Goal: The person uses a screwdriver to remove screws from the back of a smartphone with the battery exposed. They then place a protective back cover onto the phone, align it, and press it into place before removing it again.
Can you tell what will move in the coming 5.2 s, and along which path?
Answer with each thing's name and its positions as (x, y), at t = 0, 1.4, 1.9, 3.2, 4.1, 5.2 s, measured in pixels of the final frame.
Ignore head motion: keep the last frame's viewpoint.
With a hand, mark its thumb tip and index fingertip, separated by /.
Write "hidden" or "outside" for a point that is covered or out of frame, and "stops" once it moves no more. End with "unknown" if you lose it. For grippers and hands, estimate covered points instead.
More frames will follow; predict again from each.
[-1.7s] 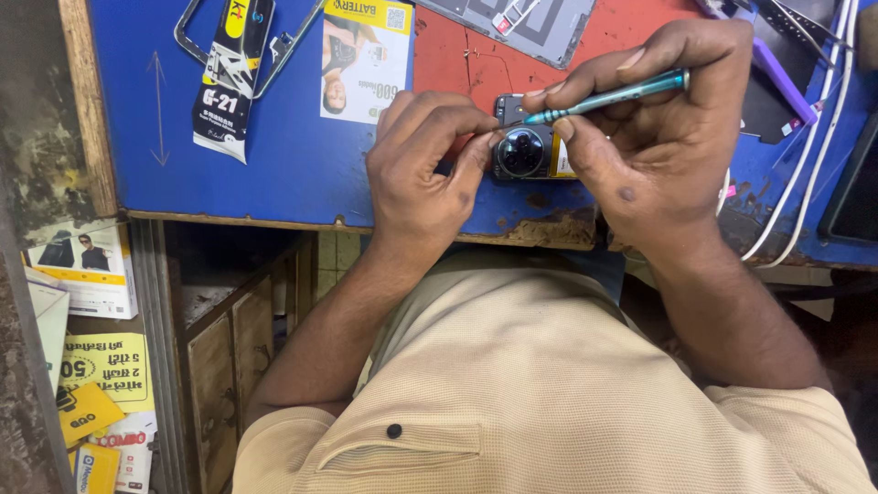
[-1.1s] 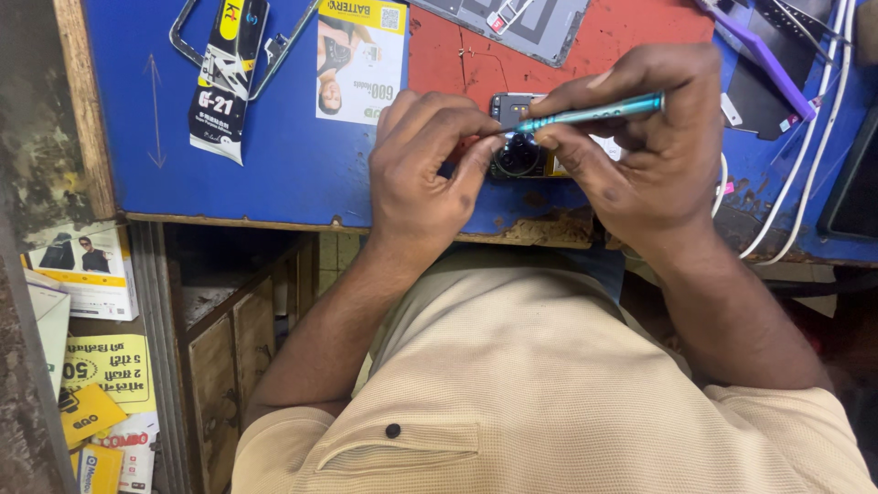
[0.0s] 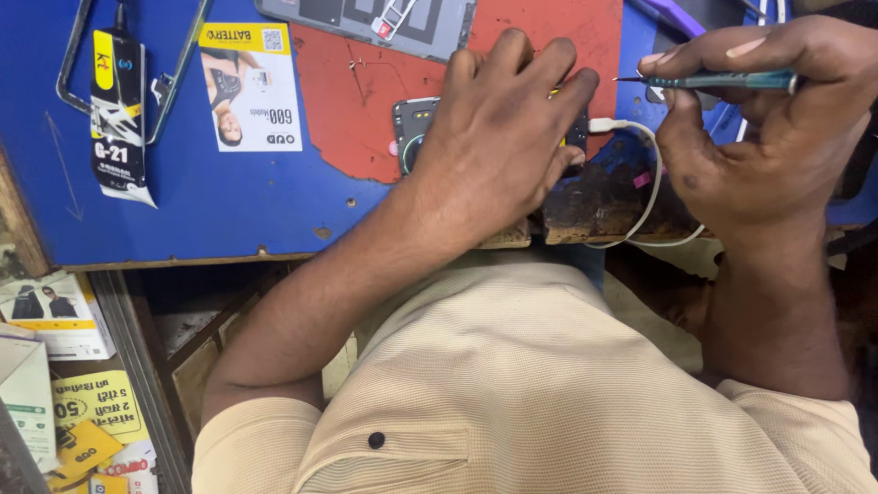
teal precision screwdriver: (711, 81) (723, 78) (732, 79) (702, 90) (712, 88) (665, 39)
left hand: (574, 163)/(584, 80) (582, 56)/(580, 60) (579, 71)/(582, 65) (562, 123)/(578, 82) (543, 120)/(555, 100) (565, 166)/(561, 114)
right hand: (680, 81)/(758, 60) (692, 76)/(774, 44) (699, 72)/(782, 40) (669, 88)/(755, 54) (677, 85)/(765, 49) (627, 108)/(628, 89)

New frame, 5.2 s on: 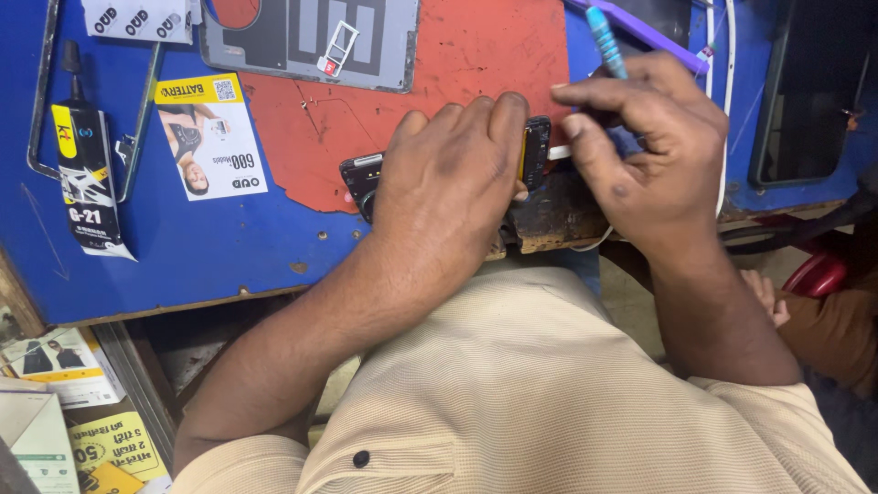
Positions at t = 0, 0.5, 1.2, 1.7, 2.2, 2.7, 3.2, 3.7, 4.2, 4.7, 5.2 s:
teal precision screwdriver: (605, 41) (585, 68) (584, 75) (585, 79) (576, 87) (603, 78) (600, 85) (610, 100) (630, 77) (615, 86) (621, 78)
left hand: (523, 178)/(508, 130) (519, 168)/(515, 133) (508, 165)/(508, 139) (510, 166)/(508, 139) (508, 157)/(510, 131) (511, 161)/(511, 139) (508, 152)/(511, 137) (513, 160)/(517, 133) (518, 170)/(528, 129) (524, 171)/(527, 133) (524, 160)/(525, 125)
right hand: (578, 114)/(574, 96) (560, 128)/(572, 122) (559, 134)/(566, 121) (567, 130)/(567, 117) (572, 143)/(558, 113) (569, 128)/(573, 111) (566, 137)/(577, 125) (558, 130)/(594, 142) (584, 143)/(646, 111) (567, 153)/(632, 127) (568, 143)/(625, 116)

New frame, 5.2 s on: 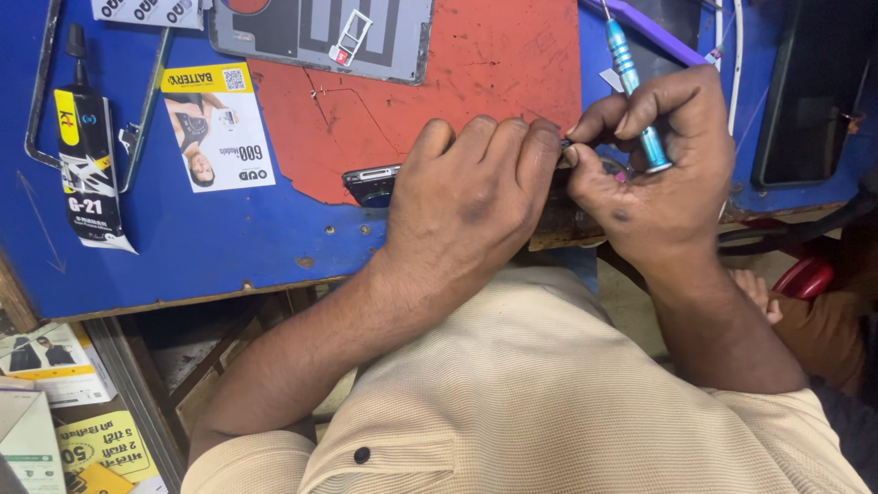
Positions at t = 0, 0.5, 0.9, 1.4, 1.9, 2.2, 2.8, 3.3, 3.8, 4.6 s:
teal precision screwdriver: (631, 82) (624, 82) (617, 76) (685, 67) (743, 76) (704, 72) (621, 87) (605, 76) (624, 70) (618, 70)
smartphone with exposed battery: (460, 173) (456, 174) (455, 173) (450, 149) stops
left hand: (532, 161)/(535, 126) (536, 160)/(533, 136) (536, 156)/(532, 138) (516, 152)/(519, 109) (519, 150)/(535, 85) (515, 155)/(536, 90) (521, 163)/(534, 93) (525, 149)/(527, 94) (537, 124)/(536, 83) (539, 128)/(530, 93)
right hand: (576, 146)/(635, 120) (569, 145)/(624, 123) (568, 140)/(622, 117) (629, 78)/(659, 61) (724, 109)/(711, 70) (666, 87)/(747, 48) (584, 94)/(648, 42) (574, 87)/(600, 67) (578, 84)/(632, 48) (567, 80)/(616, 44)

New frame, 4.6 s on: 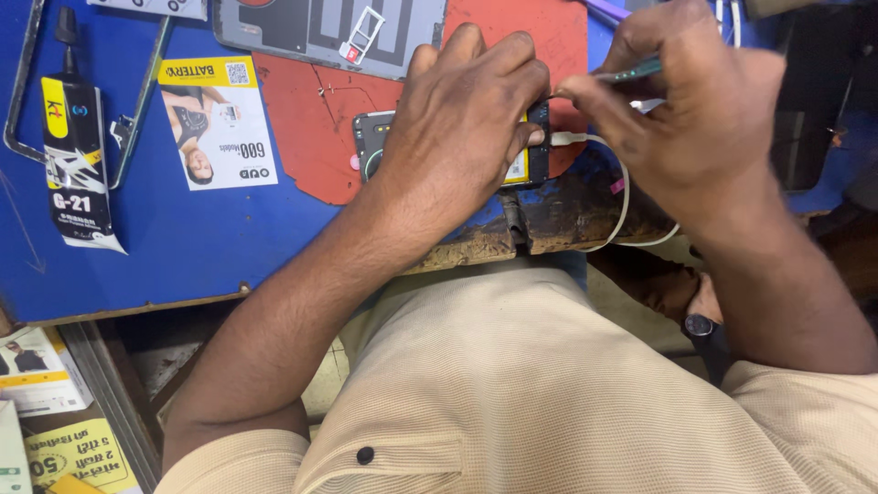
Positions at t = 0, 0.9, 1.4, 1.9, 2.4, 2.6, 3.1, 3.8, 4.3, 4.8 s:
teal precision screwdriver: (620, 77) (608, 87) (610, 88) (690, 53) (579, 128) (570, 132) (582, 145) (483, 61) (440, 56) (493, 121)
left hand: (541, 132)/(533, 98) (543, 135)/(537, 94) (540, 135)/(534, 98) (543, 142)/(535, 99) (435, 135)/(425, 87) (400, 187)/(371, 120) (415, 212)/(375, 115) (315, 153)/(314, 146) (326, 152)/(325, 141) (406, 162)/(389, 150)
right hand: (570, 86)/(620, 52) (572, 95)/(609, 65) (573, 99)/(612, 66) (656, 85)/outside (539, 160)/(544, 78) (535, 160)/(537, 80) (535, 182)/(540, 85) (485, 67)/(508, 30) (441, 64)/(465, 11) (484, 128)/(543, 92)

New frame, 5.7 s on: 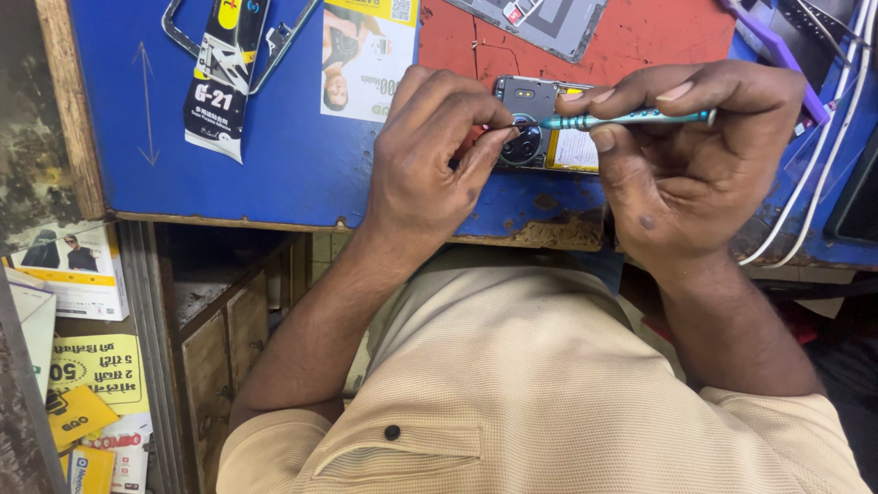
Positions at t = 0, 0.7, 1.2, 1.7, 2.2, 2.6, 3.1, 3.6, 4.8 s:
teal precision screwdriver: (620, 119) (605, 162) (596, 154) (599, 152) (590, 165) (669, 42) (575, 18) (629, 79) (626, 79)
left hand: (513, 132)/(503, 123) (527, 176)/(546, 73) (526, 176)/(538, 75) (506, 161)/(535, 61) (503, 163)/(530, 60) (480, 124)/(482, 51) (453, 104)/(454, 56) (518, 125)/(504, 108) (509, 162)/(506, 64)
right hand: (603, 121)/(677, 96) (588, 164)/(624, 152) (568, 167)/(608, 138) (558, 159)/(609, 127) (559, 165)/(595, 135) (619, 67)/outside (552, 37)/outside (587, 92)/(686, 29) (597, 81)/(657, 60)

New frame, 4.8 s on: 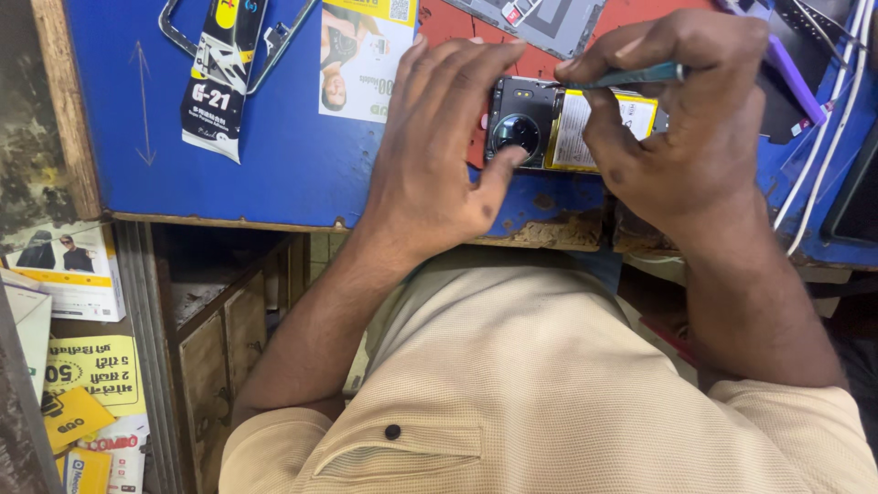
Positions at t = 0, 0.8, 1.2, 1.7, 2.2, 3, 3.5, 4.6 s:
teal precision screwdriver: (624, 78) (593, 72) (593, 58) (586, 67) (561, 5) (646, 63) (704, 121) (710, 134)
left hand: (509, 162)/(506, 65) (456, 81)/(459, 53) (448, 63)/(457, 43) (448, 69)/(458, 41) (457, 69)/(467, 42) (537, 113)/(517, 74) (570, 132)/(559, 120) (584, 141)/(575, 129)
right hand: (596, 81)/(654, 59) (562, 81)/(599, 52) (545, 68)/(595, 23) (544, 83)/(582, 36) (560, 15)/outside (606, 77)/(704, 36) (655, 122)/(756, 107) (659, 127)/(779, 103)

